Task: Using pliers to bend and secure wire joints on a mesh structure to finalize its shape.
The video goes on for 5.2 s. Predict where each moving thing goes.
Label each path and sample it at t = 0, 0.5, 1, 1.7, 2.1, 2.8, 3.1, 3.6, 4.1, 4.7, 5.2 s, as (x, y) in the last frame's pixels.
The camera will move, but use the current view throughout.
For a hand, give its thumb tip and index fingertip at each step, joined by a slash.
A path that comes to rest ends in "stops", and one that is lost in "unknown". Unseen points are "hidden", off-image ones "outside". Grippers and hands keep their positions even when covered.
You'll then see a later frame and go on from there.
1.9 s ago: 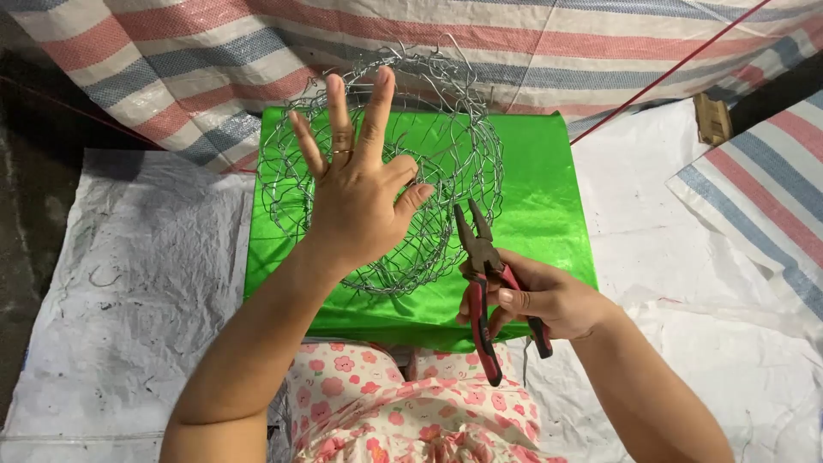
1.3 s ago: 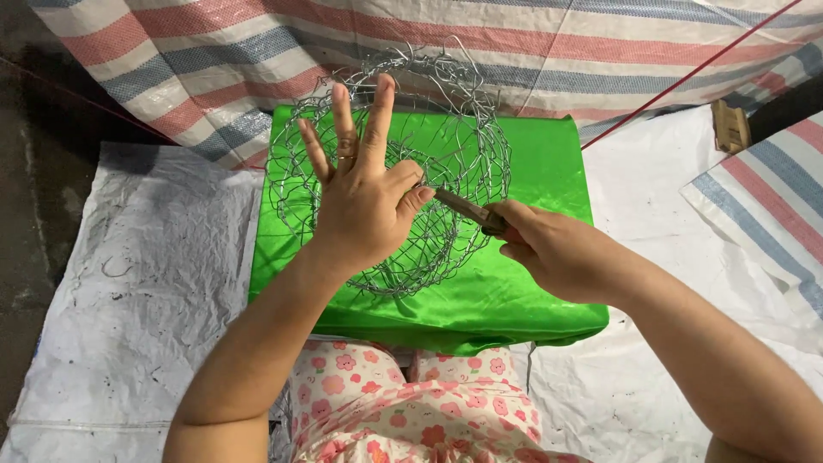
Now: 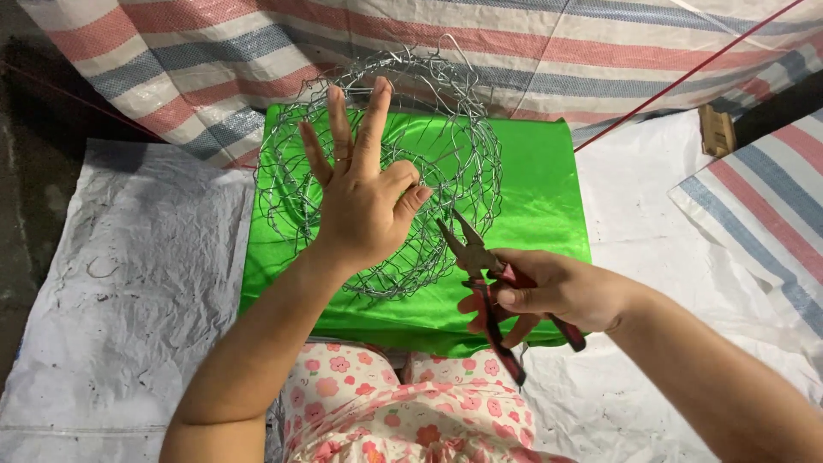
silver wire mesh basket: (381, 172) (382, 180) (383, 187) (382, 193) (388, 181) stops
red and black handled pliers: (486, 273) (454, 281) (443, 296) (439, 303) (489, 296) (494, 252) (512, 283) (500, 240) (472, 234) stops
left hand: (437, 180)/(410, 189) (425, 189)/(402, 200) (401, 213)/(385, 222) (403, 221)/(386, 229) (406, 245)/(408, 237) (443, 238)/(418, 227) (456, 257)/(417, 231) (417, 247)/(420, 218) (420, 238)/(421, 235) stops
right hand: (503, 299)/(470, 272) (477, 302)/(426, 282) (475, 318)/(420, 302) (460, 335)/(413, 304) (501, 337)/(474, 299) (508, 279)/(503, 262) (526, 311)/(496, 294) (532, 264)/(507, 215) (504, 253)/(481, 200) (505, 260)/(472, 219) (493, 253)/(479, 211)

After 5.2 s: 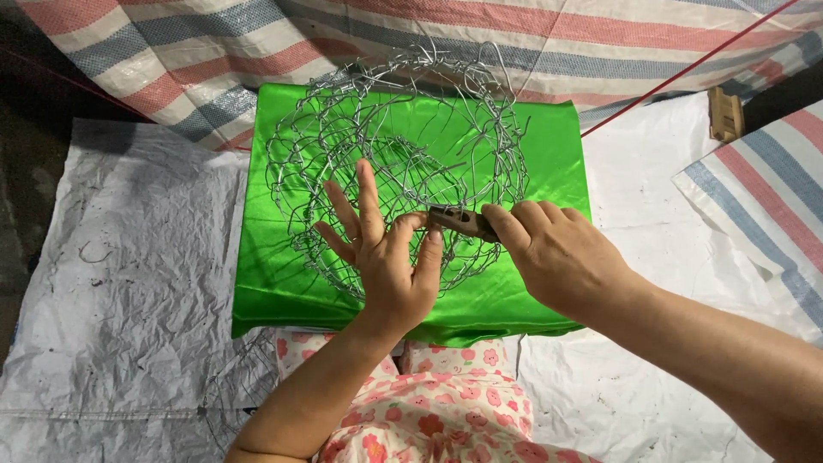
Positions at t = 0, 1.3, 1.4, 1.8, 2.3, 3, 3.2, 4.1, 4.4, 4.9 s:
silver wire mesh basket: (399, 170) (400, 170) (400, 170) (399, 170) (400, 174) (405, 181) (407, 180) (410, 181) (412, 187) (412, 192)
red and black handled pliers: (486, 226) (496, 227) (498, 227) (503, 221) (528, 239) (547, 293) (539, 304) (504, 324) (501, 329) (485, 337)
left hand: (440, 230)/(433, 223) (451, 233)/(433, 226) (452, 232)/(434, 225) (458, 233)/(434, 224) (459, 232)/(439, 211) (456, 217)/(434, 222) (454, 220)/(433, 209) (450, 204)/(424, 187) (426, 192)/(409, 172) (414, 199)/(406, 169)
right hand: (508, 243)/(495, 198) (499, 243)/(510, 215) (501, 245)/(512, 223) (510, 230)/(527, 216) (543, 245)/(549, 234) (525, 308)/(523, 288) (521, 323)/(517, 298) (490, 340)/(483, 327) (487, 345)/(476, 333) (472, 354)/(462, 342)

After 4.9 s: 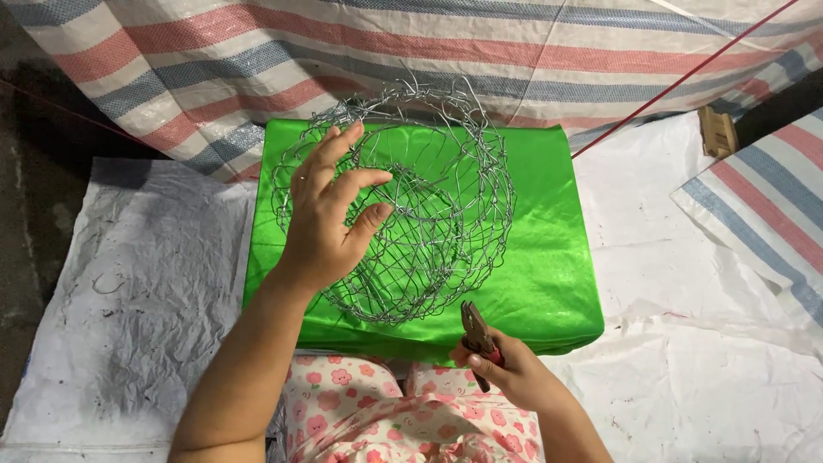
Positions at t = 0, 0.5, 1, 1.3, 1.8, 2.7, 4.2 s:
silver wire mesh basket: (393, 201) (396, 205) (392, 198) (390, 201) (397, 197) (406, 198) (428, 181)
red and black handled pliers: (482, 343) (495, 347) (491, 338) (496, 331) (517, 307) (599, 321) (434, 354)
left hand: (395, 206)/(388, 180) (409, 224)/(392, 195) (412, 254)/(355, 183) (393, 268)/(346, 218) (309, 259)/(288, 222) (299, 287)/(299, 272) (311, 286)/(296, 242)
right hand: (469, 360)/(461, 349) (492, 364)/(468, 352) (491, 354)/(461, 332) (489, 347)/(469, 323) (505, 316)/(493, 286) (580, 325)/(577, 288) (419, 376)/(408, 325)

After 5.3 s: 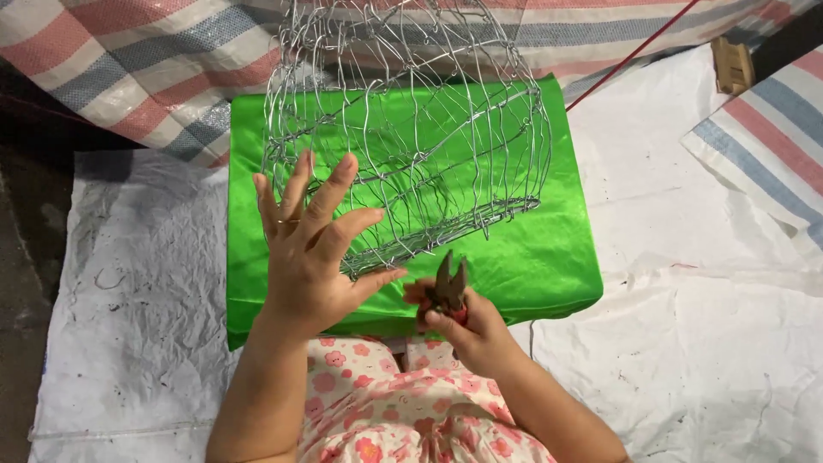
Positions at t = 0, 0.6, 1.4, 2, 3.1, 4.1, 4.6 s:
silver wire mesh basket: (401, 129) (407, 135) (407, 137) (407, 138) (424, 144) (467, 205) (489, 231)
red and black handled pliers: (446, 300) (464, 286) (474, 285) (460, 288) (465, 357) (547, 390) (537, 389)
left hand: (405, 262)/(380, 217) (419, 268)/(389, 230) (419, 276)/(396, 246) (430, 284)/(387, 279) (432, 280)/(446, 258) (487, 377)/(497, 358) (464, 389)/(475, 380)
right hand: (431, 321)/(421, 285) (448, 303)/(456, 254) (463, 303)/(461, 259) (443, 313)/(447, 273) (464, 384)/(433, 350) (548, 410)/(541, 404) (540, 410)/(543, 407)

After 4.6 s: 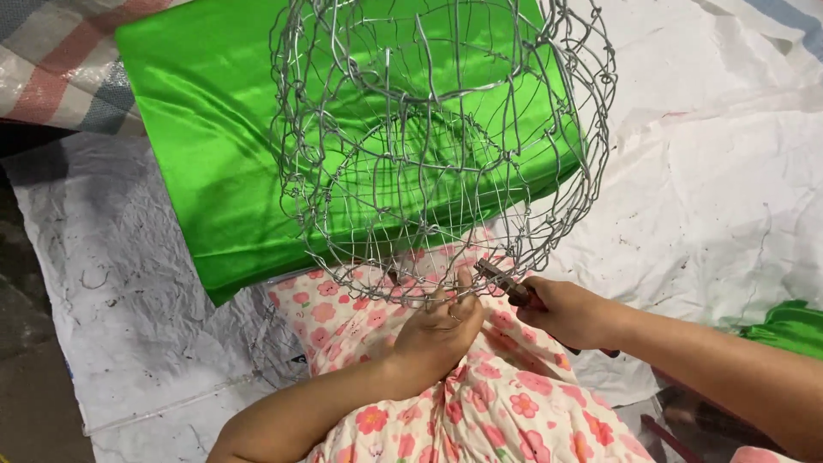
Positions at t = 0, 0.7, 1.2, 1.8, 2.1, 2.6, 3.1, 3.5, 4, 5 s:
silver wire mesh basket: (437, 139) (420, 150) (439, 157) (435, 164) (402, 170) (443, 162) (443, 156) (437, 155) (367, 107) (359, 124)
red and black handled pliers: (522, 296) (510, 292) (511, 298) (509, 303) (501, 310) (501, 303) (500, 304) (495, 299) (445, 232) (459, 251)
left hand: (445, 318)/(456, 306) (443, 313)/(453, 303) (451, 325)/(448, 323) (451, 343)/(456, 322) (430, 359)/(437, 338) (366, 309)/(366, 250) (380, 292)/(372, 243) (370, 285)/(357, 232) (335, 240)/(307, 190) (344, 252)/(322, 213)
right hand: (527, 316)/(531, 311) (514, 310)/(524, 313) (510, 315)/(512, 320) (512, 325)/(518, 323) (496, 333)/(501, 344) (499, 323)/(507, 319) (491, 326)/(503, 320) (493, 322)/(501, 315) (445, 258)/(457, 252) (450, 265)/(467, 268)

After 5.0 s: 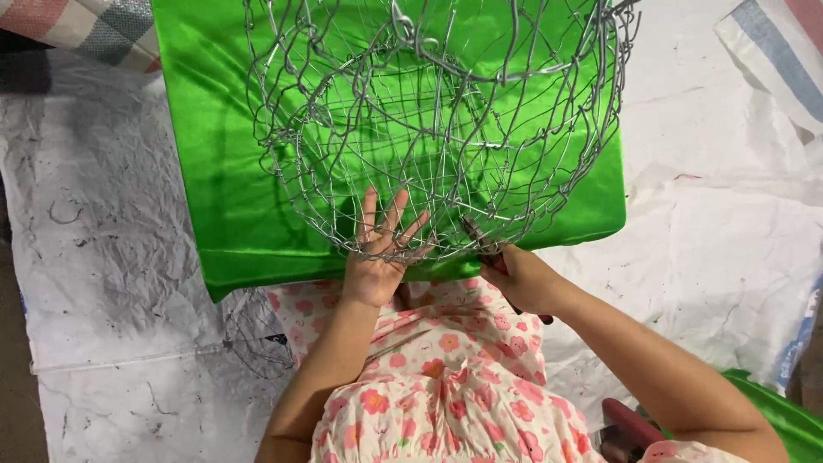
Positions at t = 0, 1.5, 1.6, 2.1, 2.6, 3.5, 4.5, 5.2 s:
silver wire mesh basket: (435, 109) (436, 112) (439, 114) (434, 114) (448, 110) (449, 104) (450, 106) (457, 116)
red and black handled pliers: (495, 257) (490, 245) (493, 245) (499, 243) (503, 293) (484, 283) (477, 276) (488, 269)
left hand: (393, 235)/(373, 189) (390, 242)/(377, 196) (390, 244)/(378, 198) (395, 240)/(382, 198) (405, 236)/(398, 193) (435, 233)/(420, 189) (440, 232)/(423, 190) (449, 239)/(434, 194)
right hand: (484, 269)/(499, 275) (479, 237)/(482, 237) (480, 235)/(484, 234) (486, 226)/(492, 230) (482, 295)/(481, 288) (462, 293)/(466, 277) (461, 279)/(464, 271) (473, 273)/(484, 280)

